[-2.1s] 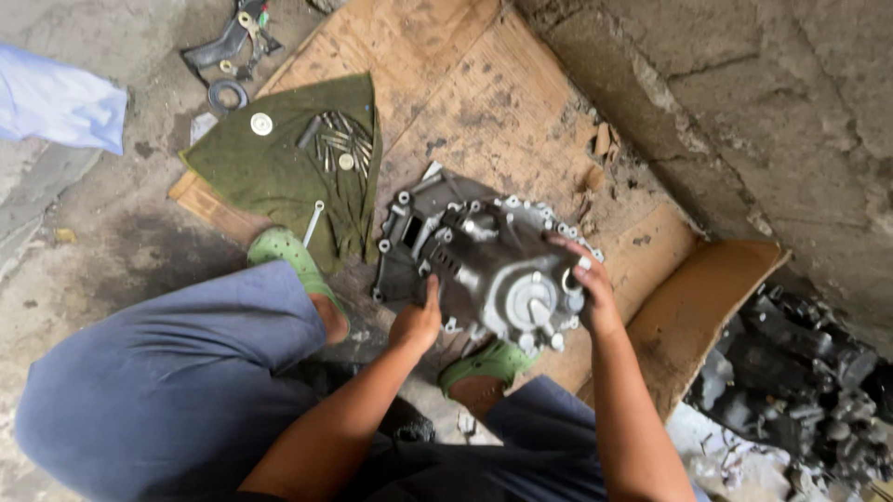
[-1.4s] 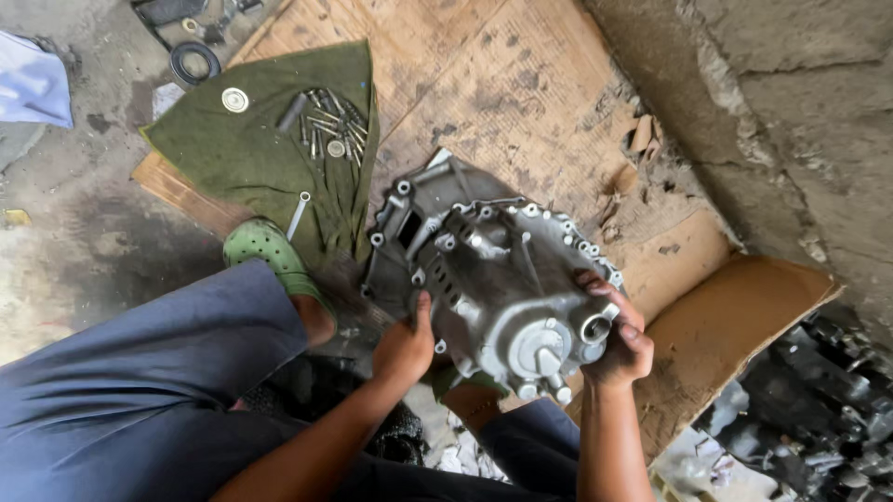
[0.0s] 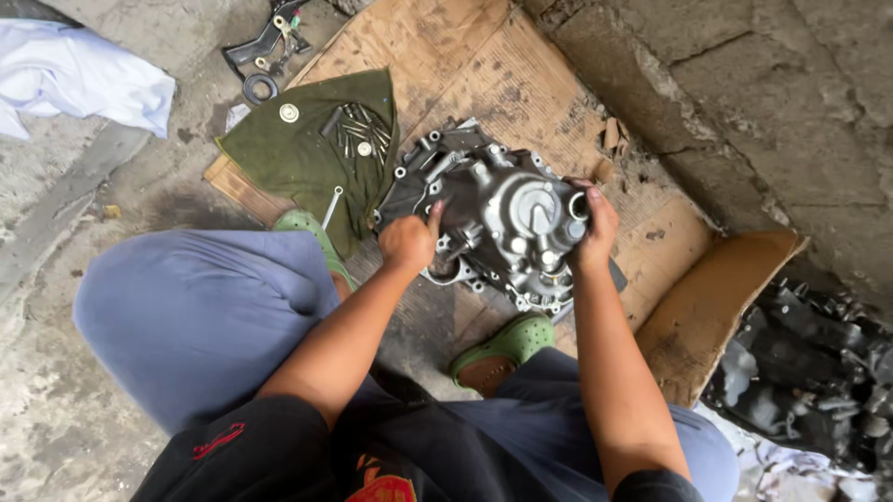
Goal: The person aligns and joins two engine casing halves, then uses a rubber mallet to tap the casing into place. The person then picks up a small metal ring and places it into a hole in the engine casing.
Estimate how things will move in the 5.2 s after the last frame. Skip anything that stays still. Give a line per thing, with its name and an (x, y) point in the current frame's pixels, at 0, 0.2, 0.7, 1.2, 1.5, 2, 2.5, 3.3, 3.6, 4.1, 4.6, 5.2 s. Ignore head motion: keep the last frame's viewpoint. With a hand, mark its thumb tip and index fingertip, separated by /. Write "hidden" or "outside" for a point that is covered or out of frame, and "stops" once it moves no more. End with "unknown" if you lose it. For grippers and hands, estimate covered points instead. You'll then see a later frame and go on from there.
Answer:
silver engine casing half: (511, 227) (514, 226) (507, 218) (509, 212) (510, 213) (509, 214) (518, 210) (520, 212) (528, 211) (524, 213) (505, 211) (513, 220)
left hand: (440, 205)/(420, 236) (436, 209)/(417, 237) (430, 196)/(410, 222) (429, 190)/(407, 216) (429, 188)/(406, 213) (429, 186)/(405, 211) (437, 177)/(408, 191) (416, 194)/(395, 190) (429, 191)/(412, 191) (430, 163)/(398, 195) (398, 190)/(382, 188) (407, 189)/(385, 211)
right hand: (595, 192)/(573, 184) (594, 194)/(572, 187) (588, 181)/(566, 174) (586, 176)/(566, 169) (587, 174)/(566, 167) (587, 173)/(568, 164) (582, 240)/(586, 228) (556, 277)/(570, 264) (566, 283)/(591, 273) (594, 254)/(616, 269) (582, 259)/(604, 269) (587, 262)/(610, 273)

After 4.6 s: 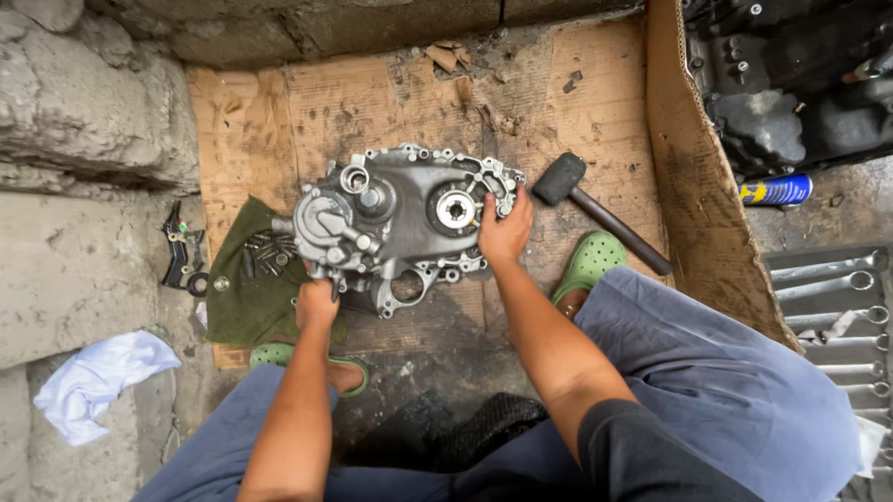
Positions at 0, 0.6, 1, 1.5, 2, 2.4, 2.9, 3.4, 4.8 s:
silver engine casing half: (405, 216) (408, 219) (411, 218) (410, 213) (411, 214) (411, 215) (408, 213) (407, 213) (420, 237)
left hand: (329, 277)/(324, 284) (322, 273)/(334, 298) (327, 273)/(327, 293) (321, 255)/(345, 289) (328, 258)/(350, 291) (324, 258)/(345, 293) (323, 257)/(344, 291) (324, 259)/(351, 293) (350, 304)/(377, 334)
right hand: (487, 190)/(521, 177) (488, 190)/(521, 177) (489, 189)/(522, 174) (486, 179)/(519, 165) (495, 178)/(522, 164) (495, 181)/(522, 168) (497, 181)/(521, 166) (494, 180)/(513, 164) (500, 178)/(513, 160)

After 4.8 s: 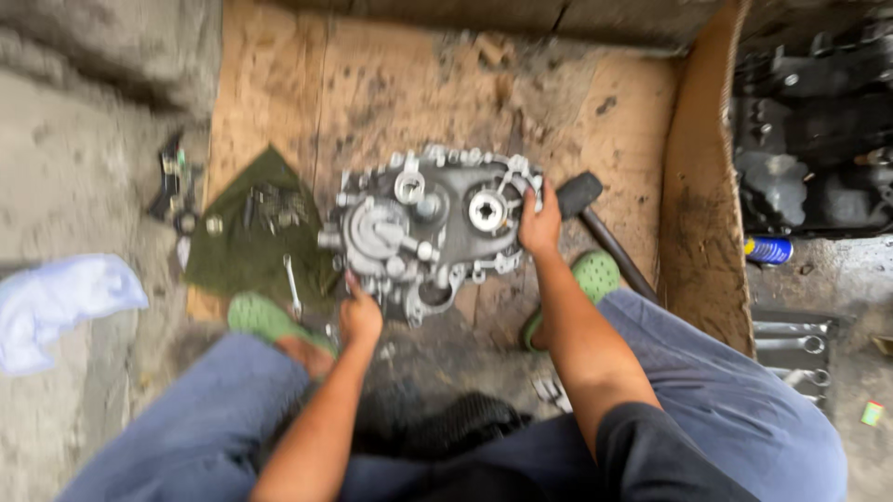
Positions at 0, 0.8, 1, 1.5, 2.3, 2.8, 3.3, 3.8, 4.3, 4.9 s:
left hand: (350, 271)/(366, 307) (322, 182)/(323, 189) (320, 192)/(324, 206) (315, 187)/(315, 203) (322, 192)/(325, 206) (316, 203)/(329, 221) (315, 219)/(333, 229) (316, 224)/(333, 227) (324, 223)/(337, 228) (328, 238)/(341, 248)
right hand: (529, 181)/(544, 167) (525, 180)/(542, 163) (526, 183)/(542, 168) (526, 179)/(543, 161) (530, 187)/(547, 171) (530, 188)/(545, 176) (533, 195)/(547, 185) (537, 197)/(551, 186) (538, 200)/(551, 187) (543, 212)/(553, 197)

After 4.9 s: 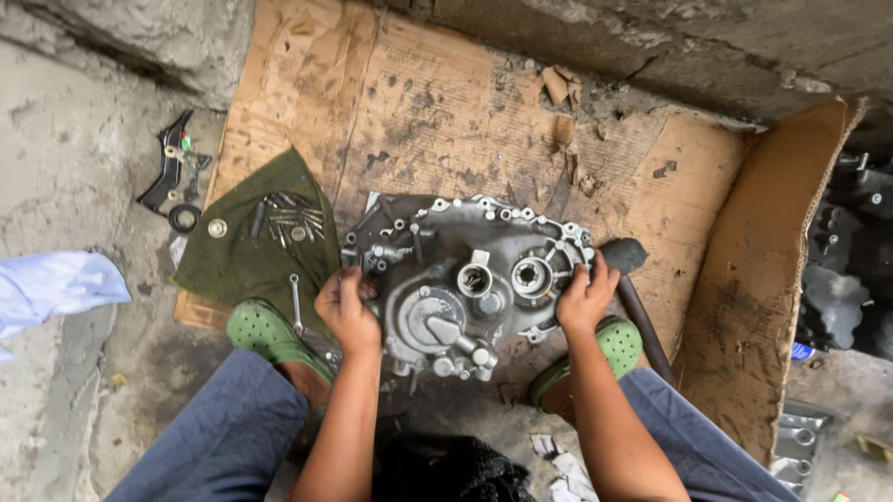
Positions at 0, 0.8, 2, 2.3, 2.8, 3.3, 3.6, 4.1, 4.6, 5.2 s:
silver engine casing half: (474, 282) (476, 313) (474, 317) (476, 282) (474, 259) (463, 261) (465, 261) (458, 256) (459, 248) (475, 243)
left hand: (352, 271)/(364, 283) (356, 299)/(368, 319) (354, 302)/(366, 317) (354, 272)/(367, 285) (356, 241)/(365, 254) (349, 249)/(359, 257) (346, 242)/(357, 247) (341, 233)/(350, 239) (342, 218)/(349, 229) (365, 200)/(365, 216)
right hand: (582, 267)/(595, 252) (591, 286)/(601, 266) (593, 287)/(602, 269) (586, 266)/(597, 252) (581, 248)/(595, 233) (580, 252)/(593, 236) (580, 252)/(593, 236) (576, 248)/(590, 234) (579, 238)/(599, 222) (558, 253)/(586, 235)

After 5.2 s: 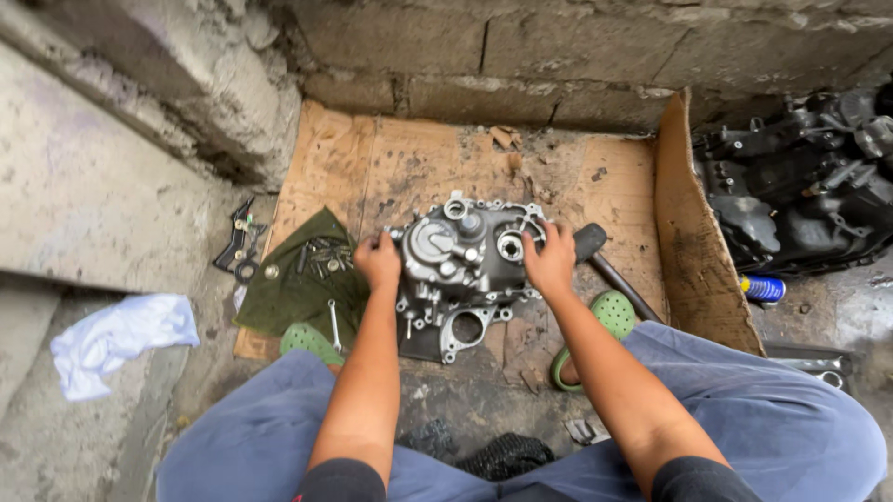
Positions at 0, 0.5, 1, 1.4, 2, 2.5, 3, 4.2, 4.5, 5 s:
small pale metal ring: (271, 272) (271, 272) (271, 272) (271, 272) (271, 272) (271, 272) (271, 272) (306, 229) (406, 221) (447, 199)
small metal ring: (332, 265) (332, 265) (332, 265) (326, 263) (317, 261) (309, 259) (304, 275) (302, 285) stops
left hand: (383, 225)/(383, 241) (394, 232)/(397, 244) (359, 269)/(348, 274) (351, 275)/(342, 264) (343, 287)/(335, 271) (305, 258)/(313, 246) (327, 271)/(317, 270) (290, 231)/(303, 213) (389, 222)/(398, 213) (424, 207)/(426, 204)
right hand: (523, 232)/(539, 217) (448, 220)/(468, 186) (449, 231)/(469, 194) (453, 239)/(470, 202) (449, 239)/(467, 202) (446, 236)/(466, 199) (446, 236)/(464, 199) (437, 229)/(461, 192) (428, 235)/(433, 196) (449, 215)/(438, 187)

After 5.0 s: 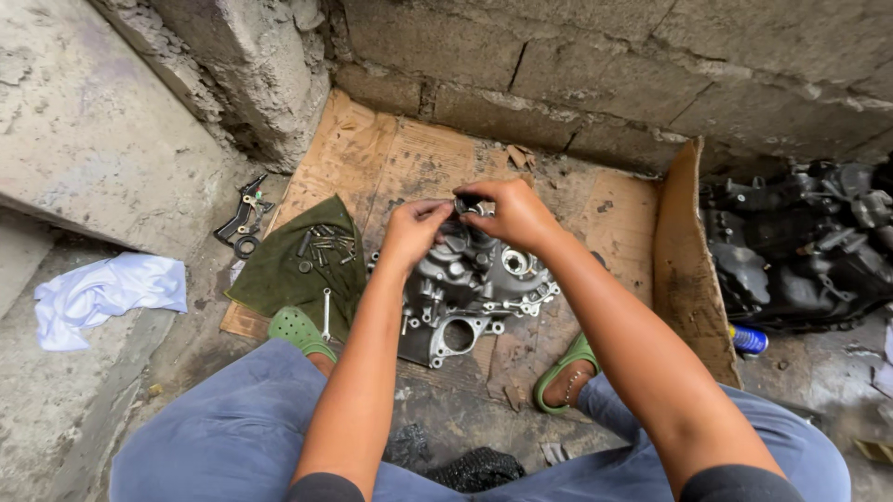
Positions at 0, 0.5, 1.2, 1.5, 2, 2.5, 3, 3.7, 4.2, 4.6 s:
small pale metal ring: (466, 205) (479, 210) (485, 213) (484, 216) (414, 242) (346, 268) (280, 293) stops
small metal ring: (306, 266) (306, 266) (306, 266) (306, 266) (306, 266) hidden hidden (475, 205) (474, 217) (475, 217)
left hand: (443, 208)/(445, 206) (429, 228)/(424, 226) (427, 232)/(422, 231) (379, 225)/(382, 230) (341, 241)/(345, 244) (308, 290)/(289, 273) (329, 225)/(330, 221) (458, 209)/(468, 200) (423, 237)/(415, 235) (424, 237)/(419, 236)
right hand: (470, 219)/(463, 191) (483, 221)/(471, 202) (479, 220)/(475, 207) (477, 213)/(480, 200) (453, 200)/(455, 190) (484, 214)/(477, 220) (468, 207)/(467, 197) (476, 223)/(471, 192) (485, 225)/(468, 208) (482, 226)/(468, 210)

